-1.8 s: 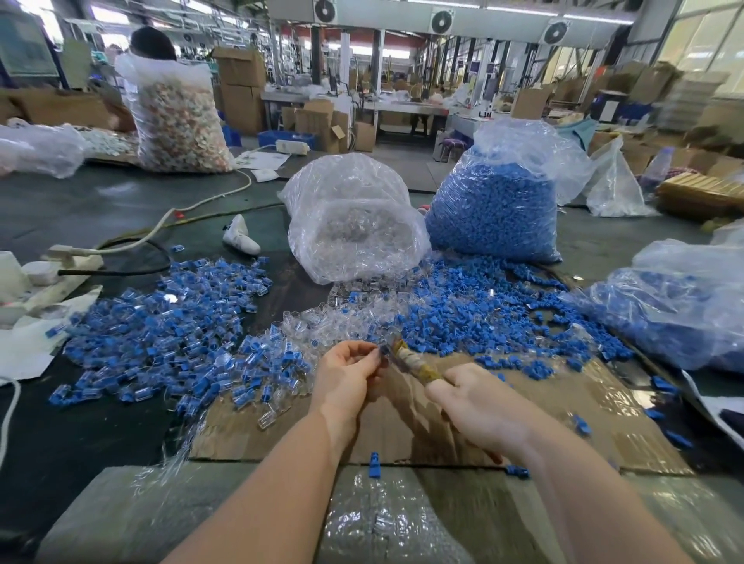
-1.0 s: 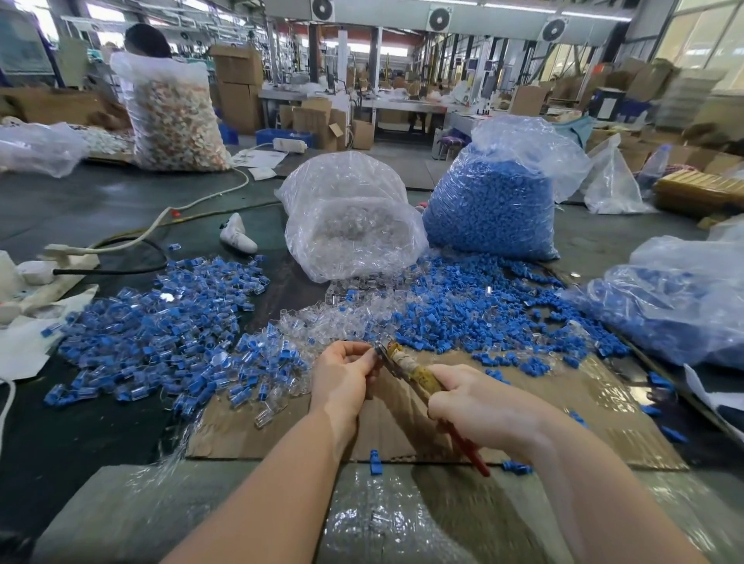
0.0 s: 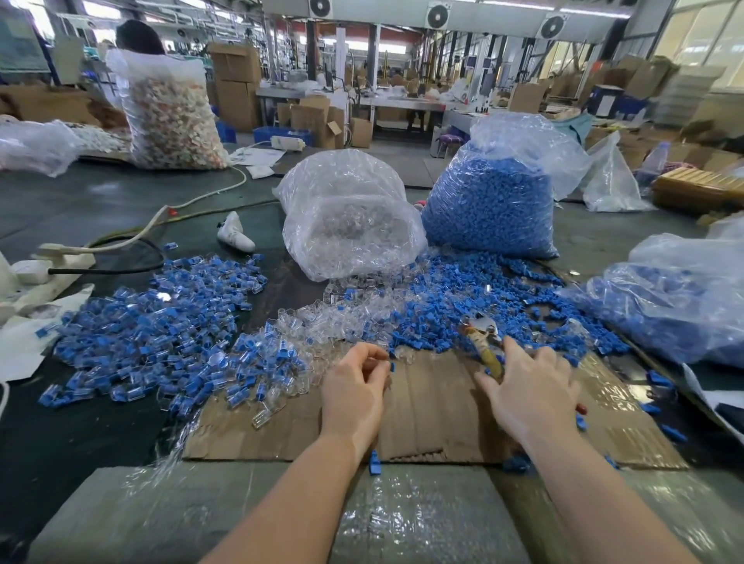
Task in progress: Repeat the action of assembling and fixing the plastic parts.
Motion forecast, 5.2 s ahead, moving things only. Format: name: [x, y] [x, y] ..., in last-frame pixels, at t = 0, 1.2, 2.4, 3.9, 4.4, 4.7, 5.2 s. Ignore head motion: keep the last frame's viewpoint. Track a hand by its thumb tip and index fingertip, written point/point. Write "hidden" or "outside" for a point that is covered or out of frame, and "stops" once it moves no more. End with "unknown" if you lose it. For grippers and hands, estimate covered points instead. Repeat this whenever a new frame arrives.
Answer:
left hand: [387, 362]/[394, 356] [303, 329]/[301, 312] [395, 358]/[401, 329] [397, 367]/[403, 366] stops
right hand: [472, 365]/[506, 338] [435, 369]/[427, 353] [428, 355]/[415, 326] [420, 364]/[422, 367] [407, 378]/[417, 389] [402, 379]/[409, 377] [397, 380]/[401, 367]

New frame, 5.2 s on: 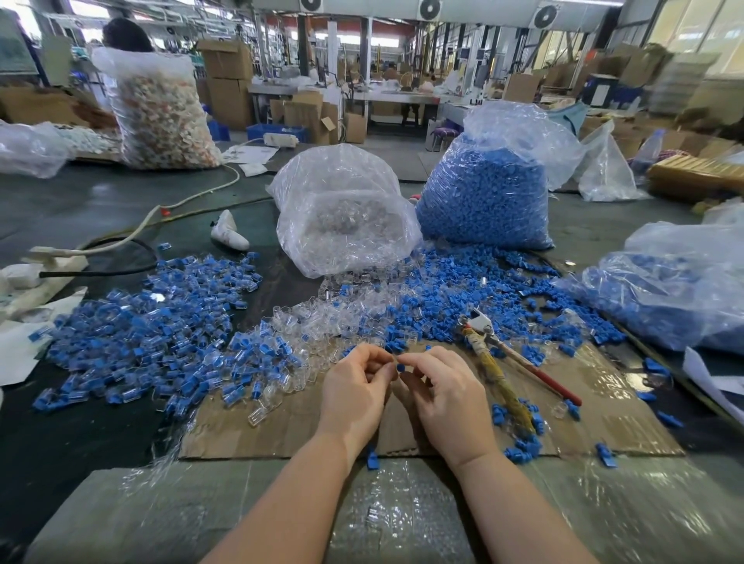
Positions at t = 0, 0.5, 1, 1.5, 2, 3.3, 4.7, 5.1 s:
pliers with yellow and red handles: [502, 362] [502, 362] [497, 361] [439, 359] [426, 365] [428, 374] [461, 352] [488, 353]
small blue plastic insert: [400, 367] [399, 365] [393, 355] [386, 347] [383, 342] [381, 345] hidden hidden
left hand: [393, 362]/[397, 361] [395, 362]/[394, 359] [389, 356]/[388, 350] [383, 349]/[382, 346] stops
right hand: [394, 374]/[398, 361] [416, 366]/[420, 345] [482, 366]/[529, 342] [433, 365]/[449, 386] [424, 373]/[440, 390] [404, 380]/[430, 401] [434, 362]/[461, 329] [467, 352]/[505, 323]

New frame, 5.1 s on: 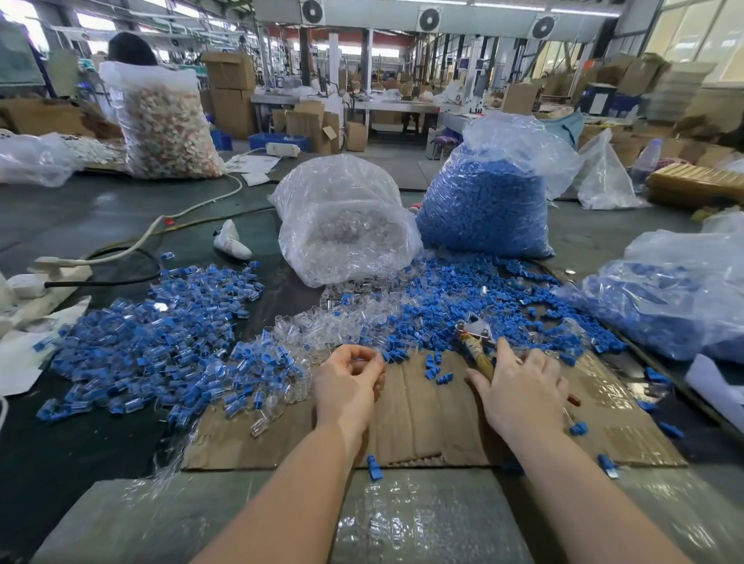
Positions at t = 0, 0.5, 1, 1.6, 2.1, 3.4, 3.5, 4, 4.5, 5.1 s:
left hand: [380, 358]/[380, 354] [336, 332]/[338, 326] [313, 341]/[313, 324] [389, 366]/[390, 349] [409, 382]/[410, 370] [393, 370]/[399, 362] stops
right hand: [467, 362]/[505, 332] [434, 366]/[429, 358] [437, 377]/[428, 372] [439, 377]/[428, 369] [428, 352]/[416, 349] [413, 375]/[409, 373] [412, 373]/[410, 374] [407, 377]/[411, 383] [400, 382]/[400, 365] [397, 382]/[397, 367]

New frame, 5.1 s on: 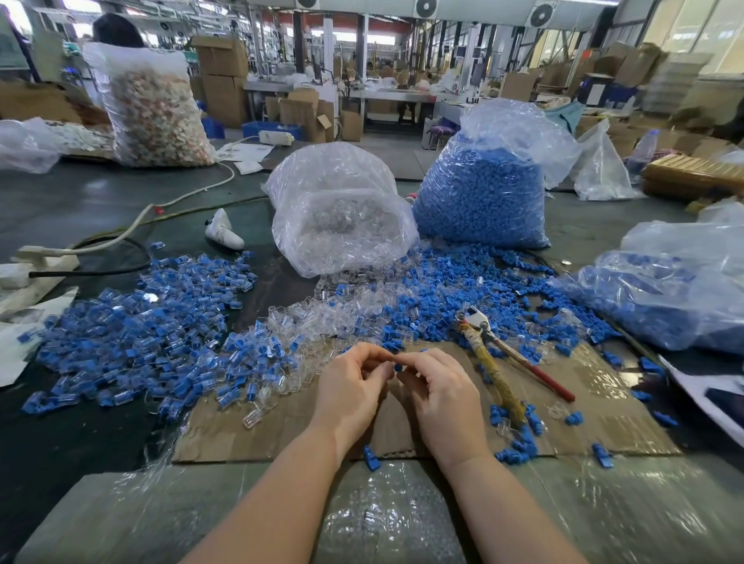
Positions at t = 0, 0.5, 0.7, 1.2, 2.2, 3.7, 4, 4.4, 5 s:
pliers with yellow and red handles: [496, 358] [496, 358] [496, 358] [493, 358] [423, 370] [418, 376] [417, 377] [416, 377] [472, 355]
small blue plastic insert: [398, 367] [398, 367] [395, 364] [388, 350] [376, 341] hidden hidden hidden hidden
left hand: [390, 362]/[398, 357] [392, 364]/[395, 358] [392, 362]/[393, 356] [381, 355]/[382, 349] [371, 344]/[372, 340] [369, 352]/[376, 347] stops
right hand: [392, 373]/[391, 358] [393, 376]/[392, 359] [403, 369]/[404, 346] [477, 361]/[524, 338] [426, 390]/[424, 391] [437, 391]/[412, 383] [434, 404]/[422, 406] [430, 395]/[405, 380] [454, 361]/[486, 327]

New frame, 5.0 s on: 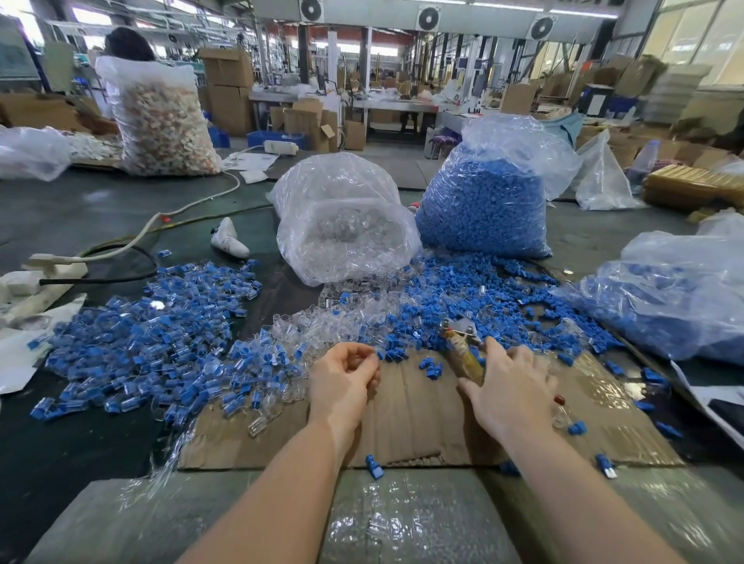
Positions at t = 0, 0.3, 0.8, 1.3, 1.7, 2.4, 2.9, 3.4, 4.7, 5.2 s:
pliers with yellow and red handles: [474, 364] [476, 364] [488, 373] stops
left hand: [375, 359]/[377, 352] [378, 362]/[382, 354] [378, 360]/[385, 348] [309, 327]/[310, 320] [331, 335]/[328, 321] [400, 356]/[395, 333] [401, 365]/[406, 351] [409, 371]/[409, 350] [401, 376]/[405, 370] [398, 376]/[407, 373]
right hand: [456, 371]/[488, 336] [455, 365]/[491, 336] [421, 372]/[406, 336] [428, 377]/[409, 349] [427, 376]/[409, 349] [426, 373]/[413, 352] [423, 381]/[415, 369] [421, 384]/[416, 377] [411, 376]/[411, 380] [405, 381]/[413, 387]

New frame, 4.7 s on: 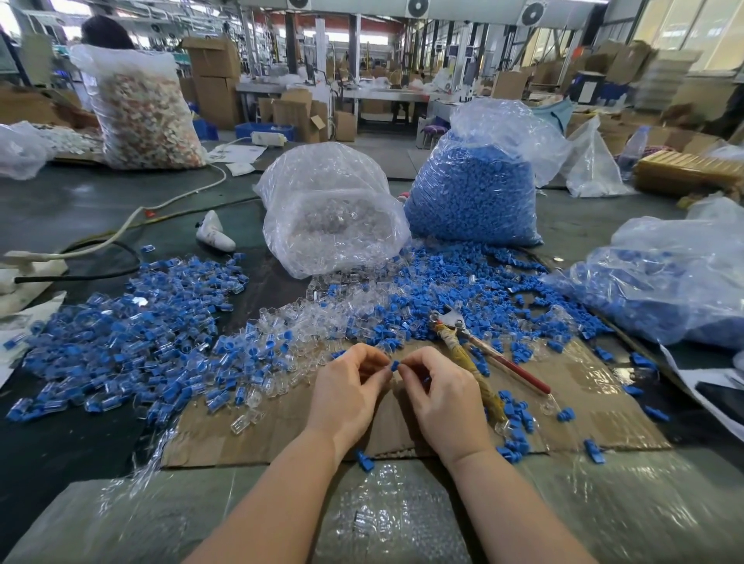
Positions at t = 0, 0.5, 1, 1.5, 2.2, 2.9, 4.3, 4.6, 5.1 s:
pliers with yellow and red handles: [477, 362] [477, 362] [477, 362] [477, 362] [477, 362] [468, 360] [417, 361] [412, 364] [415, 370]
small blue plastic insert: [395, 365] [393, 366] [395, 368] [392, 366] [393, 368] [390, 363] [361, 332] [363, 334] [363, 337]
left hand: [390, 367]/[393, 361] [387, 367]/[395, 364] [392, 367]/[395, 361] [388, 365]/[392, 362] [387, 364]/[393, 361] [386, 359]/[389, 356] [353, 330]/[355, 331] [355, 334]/[357, 334] [357, 336]/[358, 334]
right hand: [400, 366]/[399, 371] [394, 372]/[402, 377] [384, 375]/[393, 363] [392, 374]/[400, 376] [389, 373]/[402, 382] [457, 358]/[496, 341] [425, 394]/[414, 386] [420, 396]/[404, 391] [418, 402]/[408, 394]

